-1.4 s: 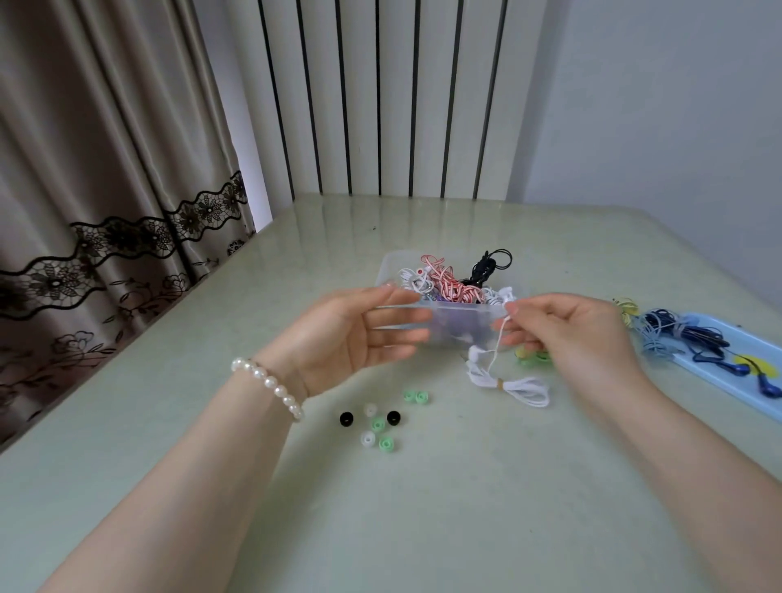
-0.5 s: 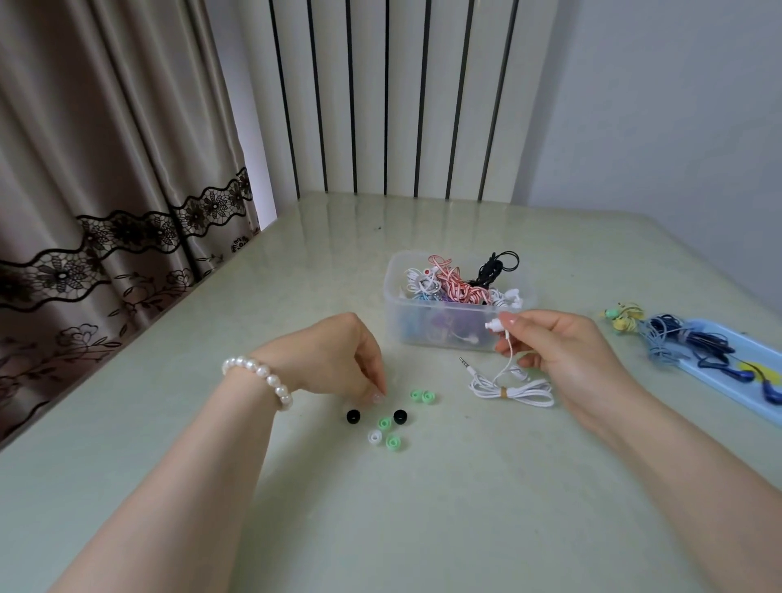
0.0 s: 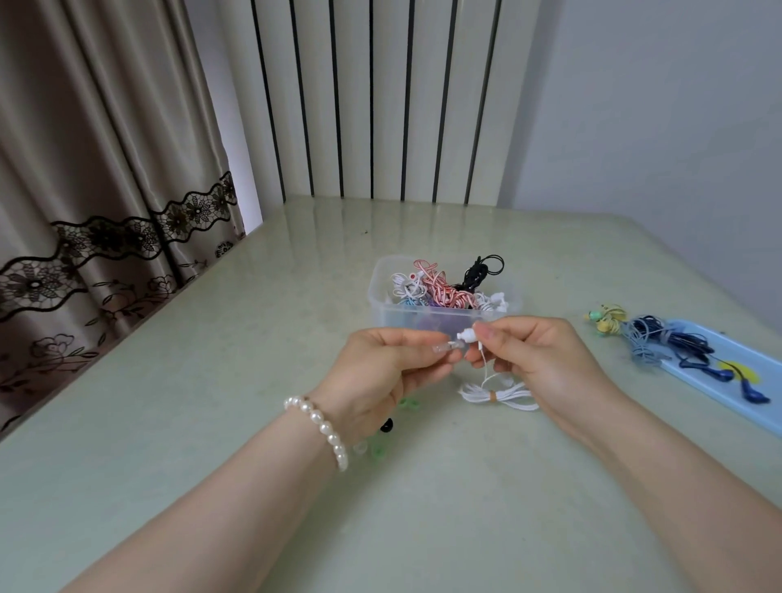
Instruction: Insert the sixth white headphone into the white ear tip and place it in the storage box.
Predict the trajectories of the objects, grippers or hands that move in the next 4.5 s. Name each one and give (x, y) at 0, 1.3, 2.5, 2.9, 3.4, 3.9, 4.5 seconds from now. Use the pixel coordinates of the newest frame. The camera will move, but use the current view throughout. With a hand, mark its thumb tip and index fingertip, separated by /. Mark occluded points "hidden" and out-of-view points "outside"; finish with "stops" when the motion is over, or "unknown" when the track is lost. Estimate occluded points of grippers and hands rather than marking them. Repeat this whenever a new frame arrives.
white earphones: (494, 393) (492, 415) (501, 401) (501, 414) (495, 418) (498, 412) (497, 412)
translucent white ear tip: (452, 346) (455, 348) (467, 346) (458, 355) (436, 364) (420, 391) (420, 391)
left hand: (445, 355)/(449, 346) (454, 360)/(455, 346) (471, 353)/(477, 348) (453, 364)/(460, 353) (442, 366)/(441, 359) (371, 363)/(371, 353) (346, 427)/(348, 406)
right hand: (473, 328)/(460, 338) (460, 333)/(463, 348) (472, 328)/(481, 362) (509, 327)/(508, 341) (482, 390)/(487, 390) (479, 347)/(475, 335) (475, 359)/(471, 336)

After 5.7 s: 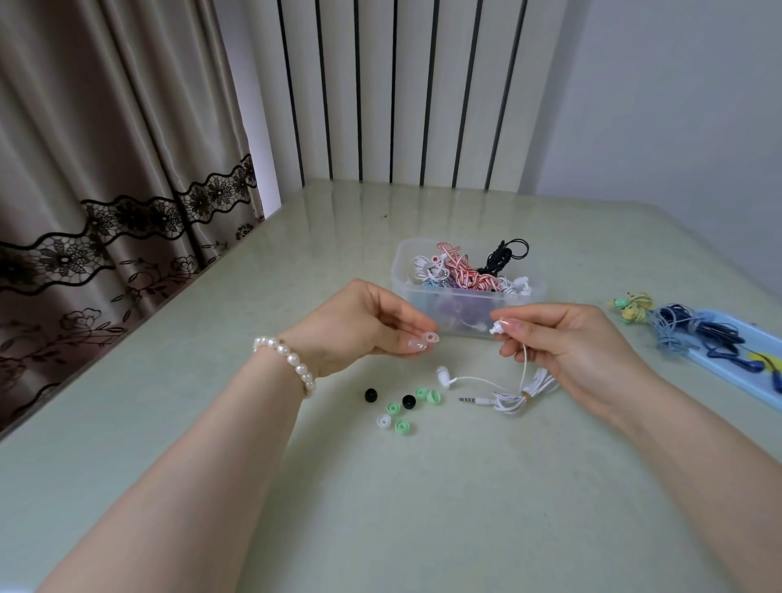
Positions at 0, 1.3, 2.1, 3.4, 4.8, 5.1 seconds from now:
white ear tip: (384, 421) (383, 418) (469, 328) (480, 334) (486, 315) (481, 320)
left hand: (414, 354)/(433, 336) (391, 413)/(383, 404) (461, 341)/(469, 331) (472, 339)/(481, 333) (485, 325)/(496, 315) (483, 331)/(502, 327)
right hand: (499, 328)/(490, 317) (492, 334)/(484, 322) (486, 327)/(483, 319) (488, 337)/(487, 332) (494, 313)/(493, 308) (483, 330)/(491, 318)

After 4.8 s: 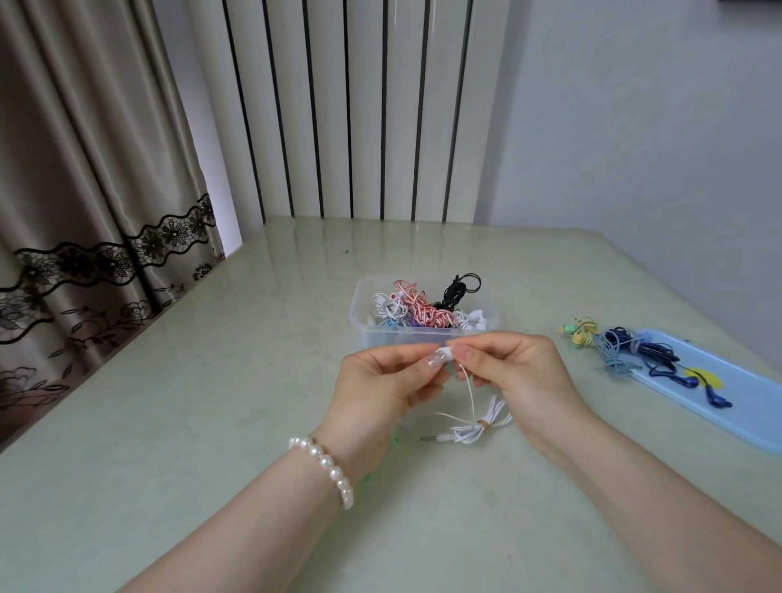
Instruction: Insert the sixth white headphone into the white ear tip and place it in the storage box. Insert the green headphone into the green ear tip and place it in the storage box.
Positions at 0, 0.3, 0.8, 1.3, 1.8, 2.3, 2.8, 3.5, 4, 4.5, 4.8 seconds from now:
white earphones: (480, 421) (481, 422) (477, 425) (443, 326) (396, 285) (421, 332) stops
white ear tip: (441, 355) (436, 359) (428, 367) (427, 345) hidden hidden hidden hidden hidden hidden hidden
green earphones: hidden hidden hidden (515, 371) (515, 371) (515, 371) (515, 371) (470, 411) (491, 418) (480, 422) (478, 422)
green ear tip: (395, 440) (395, 440) (395, 440) (395, 440) (395, 440) (395, 440) (395, 440) (397, 439) (429, 388) (438, 372) (438, 372)
left hand: (441, 364)/(450, 354) (439, 370)/(456, 366) (429, 384)/(435, 362) (413, 354)/(421, 329) (341, 307)/(346, 298) (367, 325)/(375, 318) (401, 382)/(404, 380) (397, 442)/(406, 426) (425, 402)/(429, 389) (434, 384)/(441, 370) (433, 383)/(437, 372)
right hand: (449, 351)/(446, 347) (438, 370)/(445, 358) (479, 449)/(461, 418) (457, 340)/(459, 329) (405, 280)/(406, 274) (435, 285)/(430, 284) (533, 379)/(539, 368) (469, 400)/(462, 403) (441, 372)/(446, 380) (452, 359)/(446, 361) (447, 364)/(443, 356)

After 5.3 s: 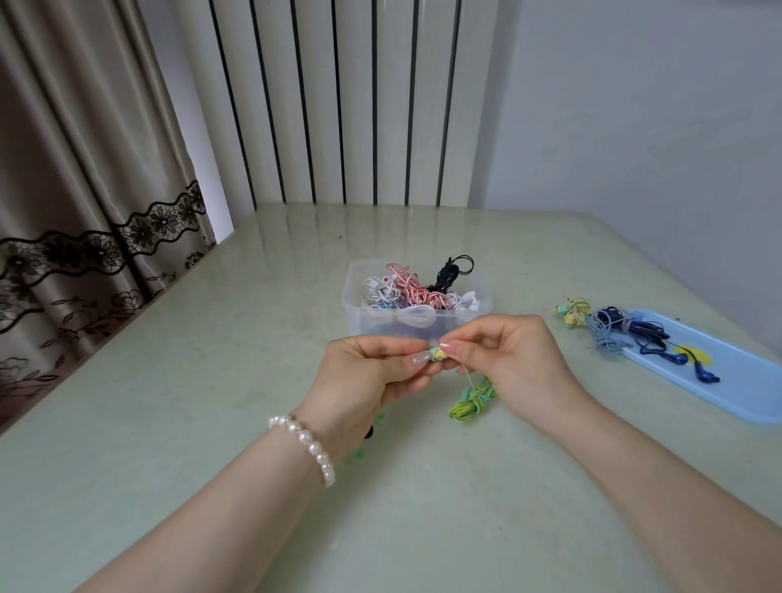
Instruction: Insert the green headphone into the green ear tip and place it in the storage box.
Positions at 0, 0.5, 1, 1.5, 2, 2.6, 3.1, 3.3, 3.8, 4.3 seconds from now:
green earphones: (472, 401) (468, 404) (463, 407) (467, 401) (466, 399) (475, 403) (476, 413) (458, 417) stops
green ear tip: (433, 355) (434, 352) (439, 343) (438, 338) (438, 341) (440, 337) (430, 351) (425, 363) (394, 387) (397, 399)
left hand: (427, 366)/(435, 355) (430, 366)/(437, 352) (435, 361)/(440, 347) (428, 352)/(435, 340) (435, 351)/(442, 350) (441, 349)/(434, 346) (433, 360)/(443, 348) (426, 377)/(430, 361) (392, 374)/(397, 363) (350, 426)/(360, 412)
right hand: (439, 346)/(437, 346) (437, 344)/(437, 345) (444, 335)/(443, 336) (445, 331)/(441, 337) (442, 329)/(439, 344) (440, 325)/(435, 339) (437, 339)/(441, 357) (453, 330)/(449, 351) (446, 388)/(435, 372) (461, 387)/(454, 374)

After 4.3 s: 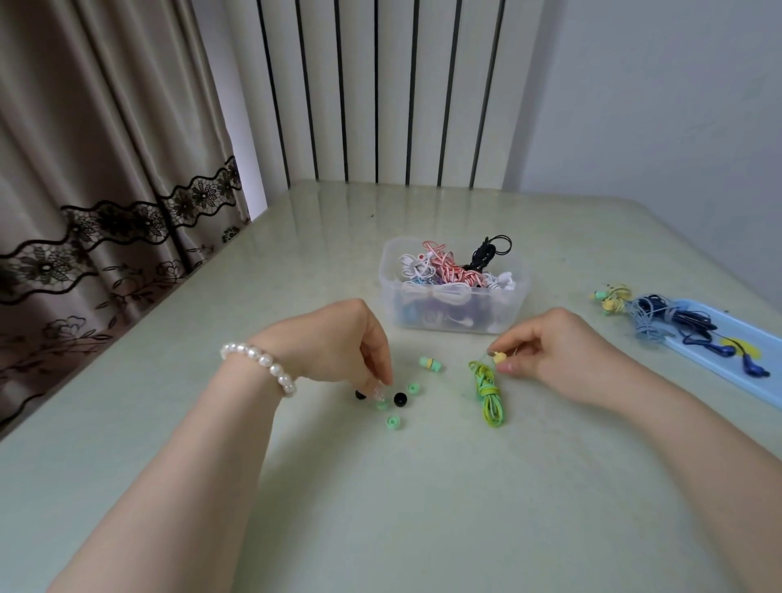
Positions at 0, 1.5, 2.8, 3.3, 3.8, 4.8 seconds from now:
green earphones: (487, 391) (492, 370) (486, 375) (491, 372) (492, 366) (504, 389)
green ear tip: (425, 362) (425, 362) (425, 362) (425, 362) (425, 362) (487, 371)
green ear tip: (381, 405) (466, 325) (476, 332) (473, 323) (474, 311) (478, 312)
left hand: (385, 394)/(394, 381) (461, 329)/(467, 323) (474, 337)/(485, 332) (472, 332)/(475, 320) (460, 318)/(468, 306) (473, 321)/(481, 316)
right hand: (494, 366)/(486, 352) (483, 323)/(484, 312) (480, 325)/(480, 327) (483, 314)/(474, 321) (482, 306)/(475, 306) (482, 298)/(477, 309)

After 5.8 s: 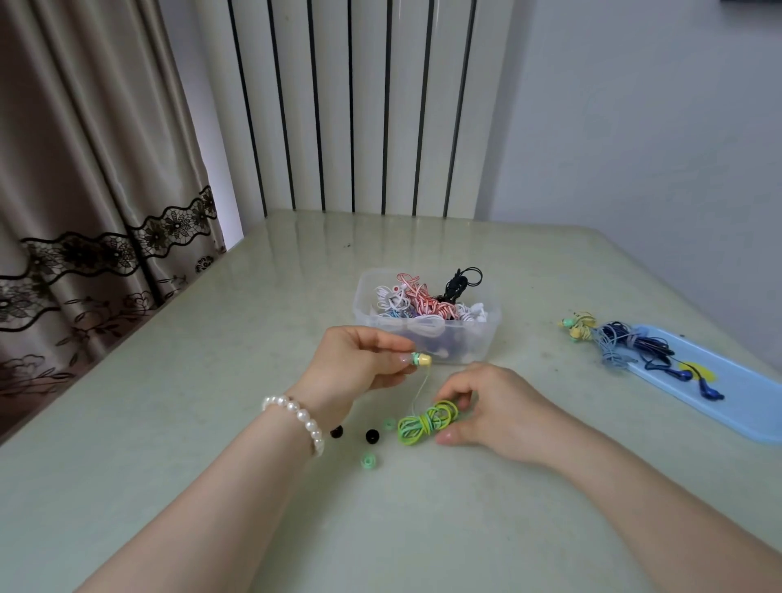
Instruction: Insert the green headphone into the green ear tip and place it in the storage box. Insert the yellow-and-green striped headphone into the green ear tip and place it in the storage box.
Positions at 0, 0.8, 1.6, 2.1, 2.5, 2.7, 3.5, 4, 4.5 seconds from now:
green earphones: (426, 421) (467, 231) (454, 301) stops
green ear tip: (390, 424) (390, 424) (390, 424) (390, 424) (390, 424) (390, 424) (428, 387) (443, 389) (440, 358)
yellow-and-green striped earphones: (579, 326) (579, 326) (579, 326) (570, 326) (495, 418) (485, 419) (476, 413) (477, 412) (470, 403)
left hand: (409, 363)/(414, 352) (407, 372)/(411, 366) (417, 382)/(421, 378) (405, 360)/(405, 358) (381, 372)/(386, 364) (399, 410)/(399, 403) (430, 387)/(433, 363) (436, 394)/(442, 387) (429, 369)/(439, 357)
right hand: (429, 439)/(427, 409) (475, 242)/(481, 264) (581, 316)/(566, 296) (557, 314)/(555, 313) (461, 399)/(466, 400) (445, 398)/(443, 404) (442, 378)/(434, 390) (443, 383)/(435, 377) (456, 361)/(450, 346)

